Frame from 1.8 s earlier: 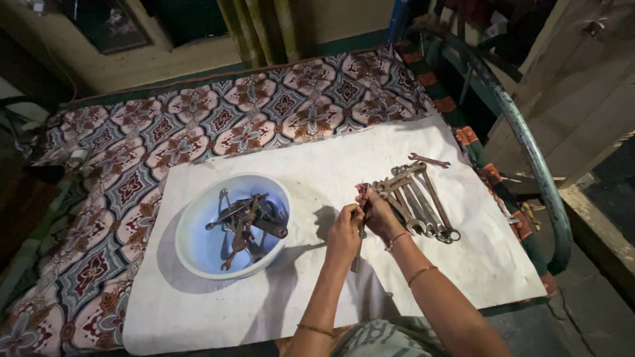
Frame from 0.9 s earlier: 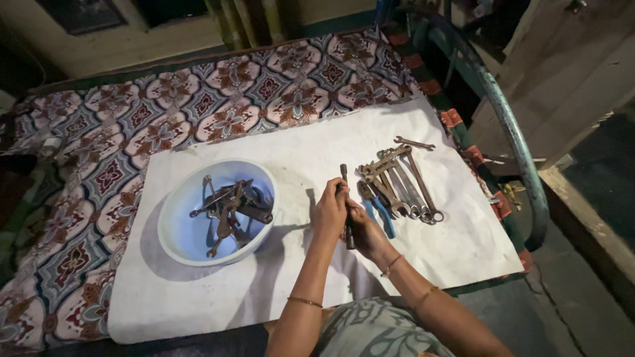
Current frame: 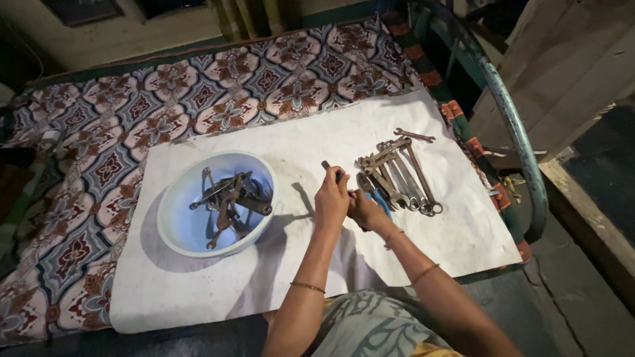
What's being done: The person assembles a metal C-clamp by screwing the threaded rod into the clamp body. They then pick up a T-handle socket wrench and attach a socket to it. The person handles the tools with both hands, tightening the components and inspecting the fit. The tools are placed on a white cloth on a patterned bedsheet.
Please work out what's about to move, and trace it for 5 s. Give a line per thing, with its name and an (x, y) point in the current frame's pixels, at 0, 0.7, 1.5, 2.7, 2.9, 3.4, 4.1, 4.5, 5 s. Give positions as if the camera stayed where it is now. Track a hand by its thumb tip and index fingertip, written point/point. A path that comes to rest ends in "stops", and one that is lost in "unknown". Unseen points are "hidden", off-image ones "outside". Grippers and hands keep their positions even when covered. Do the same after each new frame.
left hand: (347, 175)/(340, 171) (337, 176)/(332, 175) (353, 188)/(348, 182) (338, 196)/(340, 185) (337, 194)/(338, 182) (339, 192)/(342, 180) (343, 193)/(342, 185) (338, 192)/(336, 188) (345, 192)/(342, 187)
right hand: (343, 205)/(352, 198) (359, 215)/(358, 198) (353, 212)/(353, 202) (342, 184)/(336, 163) (339, 187)/(334, 173) (349, 173)/(338, 161) (343, 189)/(344, 164) (349, 199)/(347, 184) (353, 214)/(350, 196)

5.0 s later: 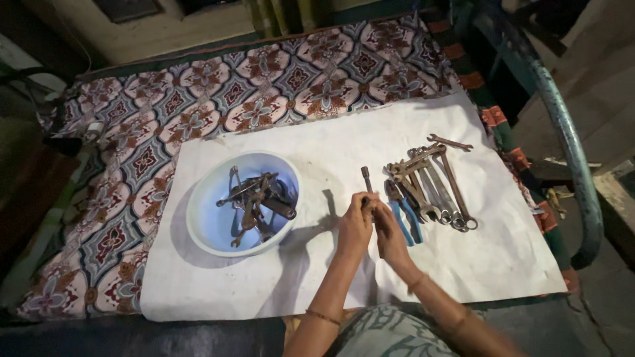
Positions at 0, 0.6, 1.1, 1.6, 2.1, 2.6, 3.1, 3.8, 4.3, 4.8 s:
metal cross socket wrench: (374, 211) (376, 212) (378, 212) (372, 210) (368, 208) (366, 205) (382, 185) (360, 209) (366, 210) (366, 215)
small reddish-brown cleaning rag: (370, 184) (369, 188) (371, 181) (378, 241) (368, 238) (357, 243) (382, 214) (414, 206) (372, 218) (375, 224)
left hand: (371, 201)/(369, 195) (377, 207)/(374, 197) (385, 212)/(383, 203) (369, 198)/(366, 195) (355, 187)/(353, 184) (351, 190)/(349, 185) (344, 189)/(337, 176) (357, 192)/(353, 184) (358, 195)/(359, 187) (364, 198)/(359, 189)
right hand: (377, 222)/(375, 203) (374, 191)/(371, 178) (382, 169)/(369, 164) (383, 249)/(377, 230) (371, 233)/(368, 217) (356, 222)/(350, 224) (378, 215)/(382, 197) (419, 194)/(418, 195) (371, 208)/(368, 204) (375, 215)/(372, 209)

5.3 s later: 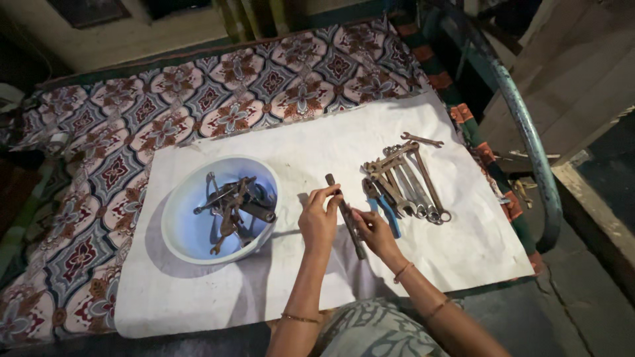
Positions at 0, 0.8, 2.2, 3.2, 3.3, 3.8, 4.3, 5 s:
small reddish-brown cleaning rag: (355, 223) (350, 209) (351, 224) (353, 227) (354, 225) (354, 227) (354, 224) (353, 218)
left hand: (341, 195)/(337, 186) (340, 197)/(337, 189) (332, 198)/(328, 190) (327, 197)/(325, 188) (330, 197)/(327, 190) (329, 198)/(327, 189) (332, 195)/(329, 188) (340, 195)/(337, 188)
right hand: (353, 213)/(351, 206) (351, 205)/(348, 192) (350, 219)/(349, 215) (352, 223)/(351, 218) (349, 219)/(349, 215) (353, 223)/(350, 217) (353, 223)/(350, 214) (350, 215)/(347, 208)

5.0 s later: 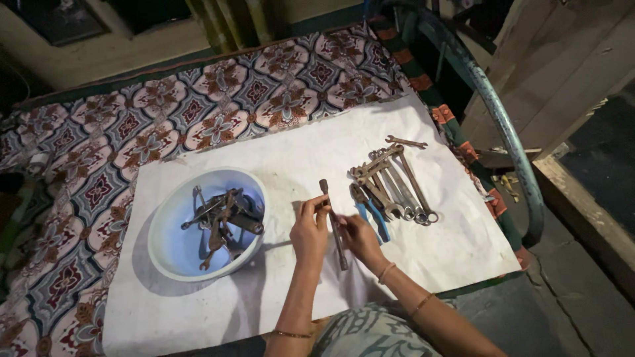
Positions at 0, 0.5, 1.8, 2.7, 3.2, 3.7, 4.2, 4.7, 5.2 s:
small reddish-brown cleaning rag: (342, 228) (344, 238) (342, 220) (340, 225) (332, 218) (337, 207) (341, 196) (350, 207) (335, 221)
left hand: (327, 206)/(324, 199) (326, 207)/(323, 201) (333, 210)/(328, 204) (322, 211)/(318, 202) (316, 211)/(315, 205) (339, 221)/(342, 211) (335, 219)/(336, 212) (322, 210)/(323, 205) (313, 216)/(313, 210)
right hand: (339, 225)/(336, 218) (343, 230)/(341, 227) (341, 220)/(339, 211) (342, 225)/(331, 210) (335, 215)/(319, 206) (334, 205)/(328, 191) (346, 196)/(336, 188) (351, 211)/(346, 196) (340, 228)/(337, 221)

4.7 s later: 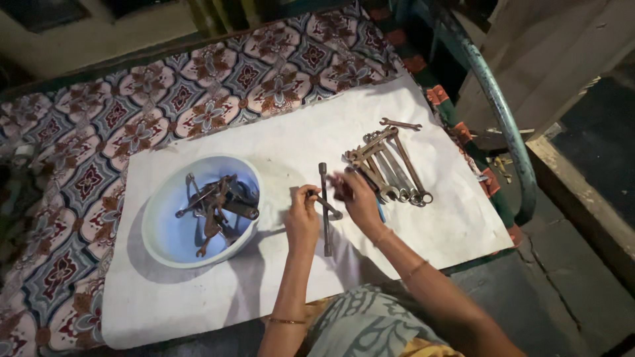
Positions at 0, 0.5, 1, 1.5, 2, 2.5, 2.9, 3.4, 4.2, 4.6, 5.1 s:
small reddish-brown cleaning rag: (341, 188) (326, 203) (329, 202) (324, 183) (328, 200) (341, 190) (332, 209) (334, 208) hidden hidden (356, 177)
left hand: (313, 192)/(313, 187) (304, 198)/(303, 192) (309, 195)/(309, 190) (318, 201)/(318, 191) (312, 195)/(311, 189) (308, 196)/(309, 191) (317, 194)/(316, 188) (324, 199)/(324, 189) (321, 204)/(322, 192) stops
right hand: (342, 192)/(337, 177) (332, 210)/(328, 203) (325, 206)/(324, 199) (324, 189)/(321, 181) (324, 197)/(313, 184) (344, 191)/(339, 180) (339, 211)/(331, 197) (342, 210)/(332, 197) (344, 199)/(325, 199) (334, 197)/(328, 193) (363, 174)/(355, 158)

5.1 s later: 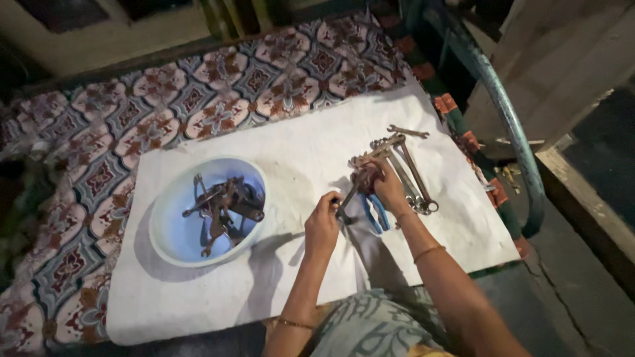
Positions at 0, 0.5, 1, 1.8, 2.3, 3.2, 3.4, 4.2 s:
metal cross socket wrench: (342, 207) (343, 208) (342, 205) (330, 205) (328, 209) (339, 206) (342, 204) (355, 202)
small reddish-brown cleaning rag: (366, 178) (359, 179) (349, 193) (338, 207) (339, 208) (336, 199) (347, 196) (356, 214)
left hand: (333, 205)/(336, 195) (335, 205)/(336, 192) (333, 202)/(336, 191) (313, 194)/(311, 185) (320, 201)/(324, 198) (302, 205)/(310, 202) (309, 202)/(315, 199) (302, 191)/(327, 183)
right hand: (373, 176)/(365, 160) (359, 182)/(354, 169) (354, 205)/(351, 186) (337, 207)/(333, 202) (343, 217)/(340, 204) (353, 213)/(339, 200) (357, 205)/(348, 191) (366, 222)/(369, 211)

